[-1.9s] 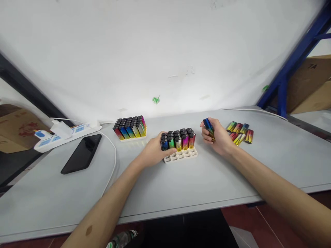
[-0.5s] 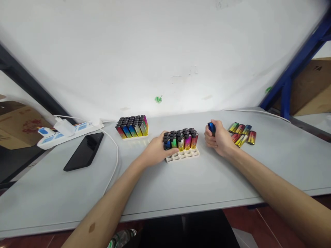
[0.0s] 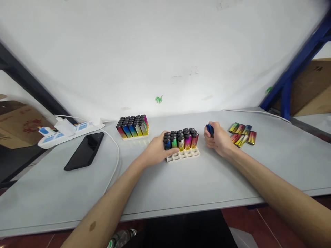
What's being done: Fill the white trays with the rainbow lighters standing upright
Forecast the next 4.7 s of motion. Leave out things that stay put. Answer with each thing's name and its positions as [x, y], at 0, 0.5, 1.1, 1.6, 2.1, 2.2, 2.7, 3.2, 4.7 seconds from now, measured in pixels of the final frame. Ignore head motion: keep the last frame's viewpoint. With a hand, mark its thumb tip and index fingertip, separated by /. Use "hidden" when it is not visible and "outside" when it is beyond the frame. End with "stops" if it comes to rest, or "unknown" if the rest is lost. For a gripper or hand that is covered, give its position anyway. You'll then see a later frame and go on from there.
blue rainbow lighter: [210, 131] [208, 133] [176, 150] [168, 150] [169, 150] [170, 150] [170, 148] stops
red and gold lighter: [252, 138] [252, 138] [252, 138] [252, 138] [252, 138] [252, 138] [252, 138] [252, 138] [219, 131]
left hand: [178, 149]/[173, 138] [177, 152]/[174, 137] [170, 154]/[170, 145] [172, 157]/[171, 147] [175, 158]/[171, 146] [175, 159]/[171, 146] [174, 153]/[174, 143] [176, 152]/[173, 143] [174, 151]/[172, 142]
right hand: [208, 122]/[212, 134] [203, 124]/[206, 132] [177, 150]/[176, 143] [171, 149]/[170, 143] [174, 149]/[172, 147] [176, 146]/[173, 147] [176, 145]/[172, 141] [180, 146]/[175, 142] [218, 124]/[221, 125]

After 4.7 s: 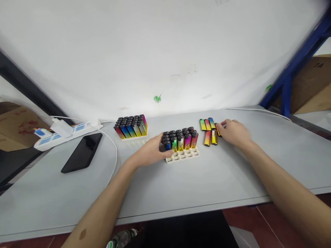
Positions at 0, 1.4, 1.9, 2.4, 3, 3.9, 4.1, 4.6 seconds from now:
red and gold lighter: [219, 130] [222, 123] [222, 124] [208, 131] [186, 144] [174, 146] stops
left hand: [174, 151]/[171, 142] [174, 151]/[171, 142] [174, 152]/[171, 142] [174, 152]/[170, 144] [176, 158]/[173, 139] [179, 152]/[173, 138] stops
right hand: [217, 123]/[220, 124] [222, 113]/[222, 126] [223, 112]/[221, 127] unknown

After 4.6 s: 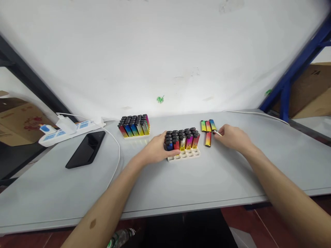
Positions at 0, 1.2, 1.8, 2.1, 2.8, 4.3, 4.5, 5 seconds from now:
silver and gold lighter: [218, 134] [223, 126] [223, 125] [224, 126] [217, 126] [185, 144] stops
left hand: [181, 151]/[175, 139] [180, 152]/[175, 140] [181, 151]/[174, 139] [180, 151]/[175, 139] [183, 151]/[171, 126] [184, 146]/[188, 137] [184, 146]/[187, 140] [184, 145]/[186, 139]
right hand: [216, 135]/[220, 135] [221, 118]/[221, 129] [223, 116]/[222, 128] [222, 118]/[221, 129] [218, 118]/[207, 122] [192, 143]/[188, 142] [204, 132]/[200, 131] [208, 138]/[214, 141]

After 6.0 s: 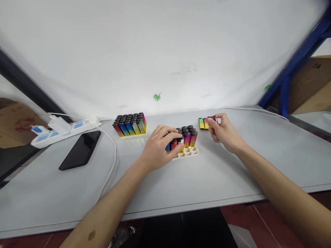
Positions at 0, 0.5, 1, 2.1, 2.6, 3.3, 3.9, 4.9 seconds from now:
pink-red and gold lighter: [213, 122] [217, 127] [217, 126] [198, 141] [188, 144] stops
red rainbow lighter: [206, 123] [206, 123] [206, 123] [206, 123] [206, 123] [207, 125] [213, 125] [210, 126]
right hand: [208, 118]/[212, 122] [215, 118]/[220, 130] [216, 115]/[218, 131] [201, 134]/[201, 133] [189, 144]/[194, 135] [207, 130]/[209, 131] [211, 128]/[214, 126] [203, 122]/[206, 130]

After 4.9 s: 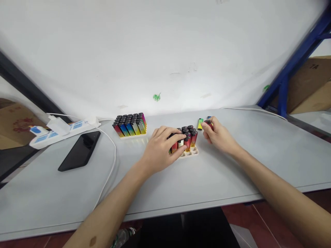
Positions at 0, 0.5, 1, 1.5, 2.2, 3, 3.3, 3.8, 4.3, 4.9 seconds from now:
red rainbow lighter: [210, 125] [208, 133] [207, 133] [209, 132] [205, 130] [197, 141] stops
blue rainbow lighter: [210, 120] [210, 120] [210, 120] [210, 120] [210, 120] [210, 120] [210, 120] [212, 122] [211, 122] [218, 122]
right hand: [203, 122]/[206, 129] [205, 124]/[213, 138] [205, 125]/[212, 138] [207, 123]/[214, 137] [202, 123]/[204, 132] [197, 140]/[199, 134] [199, 133]/[200, 133] [209, 128]/[210, 126] [213, 126]/[218, 125] [217, 117]/[217, 119]

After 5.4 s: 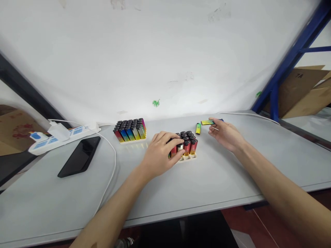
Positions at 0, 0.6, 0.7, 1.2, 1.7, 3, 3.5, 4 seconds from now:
blue rainbow lighter: [212, 122] [223, 128] [222, 127] [221, 127] [219, 128] [171, 154] [168, 154] [168, 153]
right hand: [213, 119]/[210, 120] [222, 114]/[219, 124] [221, 114]/[219, 123] [219, 118]/[223, 130] [217, 117]/[220, 132] [171, 154]/[173, 148] [169, 152]/[171, 149] [175, 134]/[177, 138]

